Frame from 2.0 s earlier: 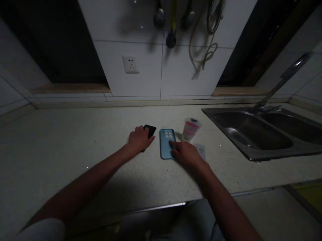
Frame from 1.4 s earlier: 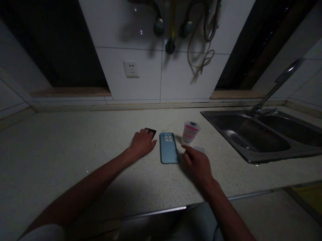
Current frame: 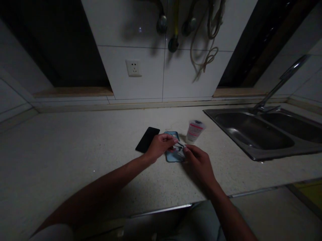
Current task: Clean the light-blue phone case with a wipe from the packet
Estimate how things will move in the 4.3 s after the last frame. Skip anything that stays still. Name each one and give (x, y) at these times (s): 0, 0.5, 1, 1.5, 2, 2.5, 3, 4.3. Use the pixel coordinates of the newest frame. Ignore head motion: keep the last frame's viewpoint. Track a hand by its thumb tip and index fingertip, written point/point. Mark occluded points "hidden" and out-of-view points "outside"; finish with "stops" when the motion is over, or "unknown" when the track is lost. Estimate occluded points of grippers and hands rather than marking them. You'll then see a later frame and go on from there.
small white wipe: (178, 149) (180, 149) (181, 148) (173, 142) (169, 147) (167, 144) (172, 153) (176, 153)
white and pink tube: (195, 131) (195, 131) (195, 131) (195, 131) (195, 132) (193, 132) (193, 137) (200, 139)
left hand: (180, 141)/(176, 143) (183, 150)/(182, 146) (178, 142)/(178, 145) (175, 141)/(169, 145) (172, 136)/(169, 138) (169, 141)/(170, 137) (183, 142)/(181, 148) (175, 139)/(182, 141)
right hand: (185, 149)/(181, 148) (189, 150)/(185, 148) (191, 150)/(187, 150) (211, 142)/(236, 135) (193, 141)/(198, 133) (187, 134)/(188, 132) (191, 137)/(189, 135) (190, 141)/(192, 136)

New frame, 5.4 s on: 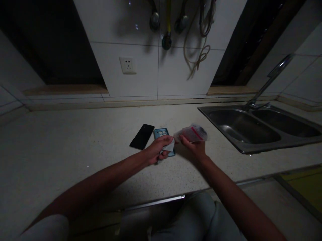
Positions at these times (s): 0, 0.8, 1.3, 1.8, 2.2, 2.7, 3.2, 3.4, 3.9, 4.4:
light-blue phone case: (164, 139) (164, 139) (164, 139) (164, 139) (164, 139) (169, 150) (168, 148) (166, 148) (164, 150) (163, 147)
small white wipe: (169, 146) (157, 139) (162, 142) (171, 142) (174, 139) (172, 143) (175, 138) (173, 139) (170, 134) (160, 149)
white and pink tube: (192, 135) (197, 126) stops
left hand: (175, 138)/(174, 141) (162, 130)/(164, 129) (165, 132)/(164, 129) (168, 128)/(169, 127) (164, 144)/(161, 138) (166, 145)/(168, 138) (166, 142)/(172, 137) (164, 140)/(171, 136) (162, 129)/(173, 134) (159, 131)/(171, 133)
right hand: (179, 138)/(184, 135) (188, 130)/(195, 127) (182, 140)/(187, 133) (173, 140)/(173, 142) (172, 140)/(175, 140) (170, 144)/(173, 144) (174, 139)/(174, 139) (172, 140)/(173, 139) (173, 133)/(169, 131) (160, 155)/(158, 157)

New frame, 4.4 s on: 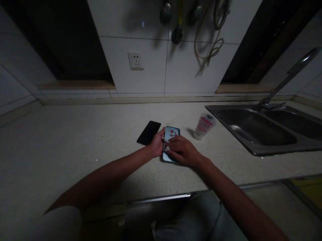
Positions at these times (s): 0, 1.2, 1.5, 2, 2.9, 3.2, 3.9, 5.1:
small white wipe: (167, 146) (165, 145) (171, 156) (176, 136) (174, 128) (177, 128) (178, 127) (184, 126)
left hand: (166, 128)/(177, 131) (167, 128)/(178, 130) (166, 128)/(179, 131) (167, 128)/(178, 132) (169, 128)/(180, 133) (166, 129)/(176, 134) (164, 128)/(173, 130) (163, 124)/(164, 124)
right hand: (168, 152)/(165, 154) (169, 151)/(163, 150) (173, 158)/(172, 160) (177, 144)/(176, 145) (175, 129)/(172, 129) (177, 129)/(173, 126) (179, 126)/(177, 129) (179, 129)/(178, 134)

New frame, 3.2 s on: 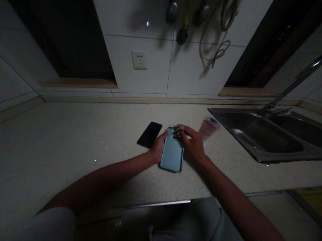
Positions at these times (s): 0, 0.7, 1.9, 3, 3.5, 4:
light-blue phone case: (173, 149) (172, 147) (173, 145) (175, 143) (175, 143) (178, 142)
black smartphone: (149, 135) (149, 135) (149, 135) (152, 134) (153, 137) (162, 131)
small white wipe: (179, 131) (180, 130) (186, 129) stops
left hand: (168, 131)/(178, 136) (165, 130)/(175, 132) (165, 126)/(166, 126) (159, 134)/(151, 126) (162, 136)/(156, 130) (170, 124)/(165, 126)
right hand: (180, 131)/(175, 129) (181, 129)/(178, 131) (181, 131)/(180, 136) (182, 129)/(183, 136) stops

